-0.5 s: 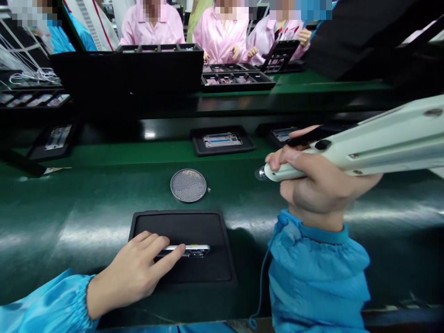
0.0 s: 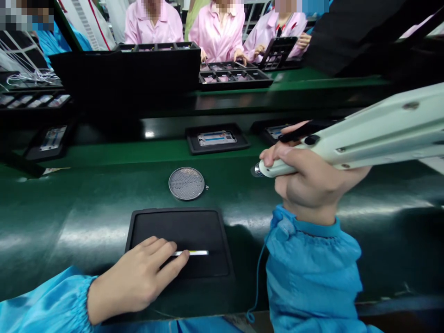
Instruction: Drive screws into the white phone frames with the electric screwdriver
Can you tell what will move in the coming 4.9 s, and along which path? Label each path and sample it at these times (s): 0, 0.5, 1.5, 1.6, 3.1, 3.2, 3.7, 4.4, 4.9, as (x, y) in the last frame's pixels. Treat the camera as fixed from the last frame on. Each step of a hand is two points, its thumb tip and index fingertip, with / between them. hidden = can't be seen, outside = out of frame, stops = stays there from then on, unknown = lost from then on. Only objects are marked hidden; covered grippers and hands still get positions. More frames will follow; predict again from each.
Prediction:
white electric screwdriver: (350, 143) (350, 144) (353, 135) (351, 135) (304, 132) (301, 131) (286, 133) (217, 155) (215, 158)
black tray: (178, 245) (178, 245) (154, 229) (149, 221) (118, 140) stops
white phone frame: (178, 253) (177, 248) (143, 229) (139, 220) (117, 138) stops
black tray: (216, 139) (216, 139) (216, 139) (216, 139) (189, 144) (186, 162) (169, 254) stops
white phone frame: (216, 138) (216, 138) (216, 138) (216, 138) (186, 141) (182, 158) (188, 240) (174, 242) (174, 242)
left hand: (168, 263)/(188, 252) (170, 252)/(187, 240) (131, 199)/(137, 197) (128, 192)/(132, 190) (162, 173)/(162, 167) (148, 195)/(152, 192) (182, 272)/(184, 251) (188, 254)/(194, 248) (188, 253)/(190, 243)
right hand: (279, 150)/(297, 146) (275, 149)/(293, 147) (289, 136)/(316, 123) (286, 135)/(312, 123) (272, 136)/(282, 138) (269, 134)/(278, 134) (253, 139)/(257, 137) (196, 164)/(197, 154) (196, 167)/(196, 158)

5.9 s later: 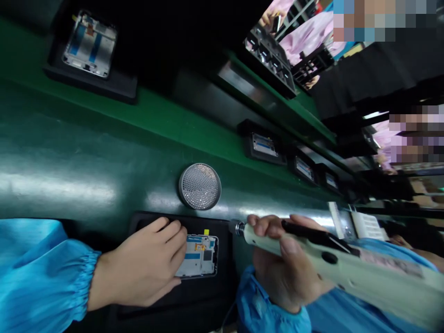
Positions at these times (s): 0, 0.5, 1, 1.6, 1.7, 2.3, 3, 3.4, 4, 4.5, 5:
white electric screwdriver: (336, 263) (279, 216) stops
left hand: (186, 277)/(188, 240) (158, 271)/(166, 249) (158, 270)/(165, 252) (173, 258)/(167, 260) (176, 257)/(168, 263) (165, 247)/(167, 239) (163, 252)/(169, 239) (165, 255)/(172, 241) (164, 259)/(176, 241) (164, 260)/(177, 242) (162, 261)/(174, 246)
right hand: (284, 236)/(298, 216) (238, 240)/(258, 236) (193, 248)/(188, 248) (193, 262)/(189, 263) (195, 264)/(190, 263) (194, 245)/(189, 247) (198, 243)/(189, 240) (194, 252)/(190, 245) (196, 243)/(193, 253) (193, 243)/(193, 250) (199, 246)/(203, 247)

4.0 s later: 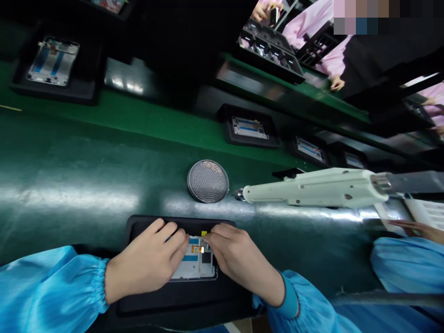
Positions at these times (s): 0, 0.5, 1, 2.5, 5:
white electric screwdriver: (316, 190) (316, 190) (316, 190) (218, 254) hidden
left hand: (179, 251)/(190, 235) (180, 252)/(191, 236) (178, 254)/(188, 240) (187, 289)/(192, 251) (181, 258)/(186, 253)
right hand: (210, 237)/(208, 247) (207, 237)/(208, 245) (213, 239)/(217, 241) (211, 253)/(211, 228) unknown

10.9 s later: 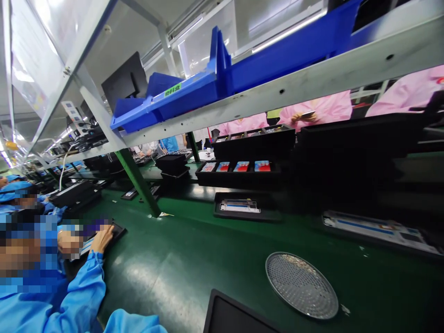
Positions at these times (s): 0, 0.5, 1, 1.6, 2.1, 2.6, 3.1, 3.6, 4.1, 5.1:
left hand: (163, 257)/(169, 242) (166, 248)/(171, 233) outside outside outside outside outside unknown

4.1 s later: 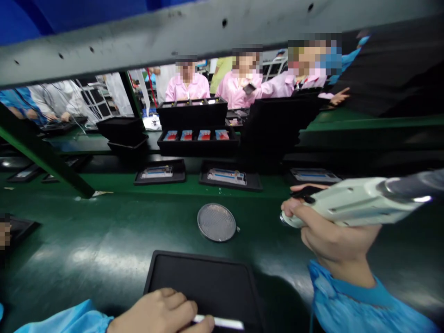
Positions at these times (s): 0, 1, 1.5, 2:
white electric screwdriver: (343, 203) (362, 195) (341, 192) (344, 195)
left hand: (196, 327)/(209, 313) (186, 326)/(212, 316) unknown
right hand: (283, 195)/(300, 194) (290, 194)/(304, 187) (289, 194)/(294, 185) (289, 195)/(296, 187)

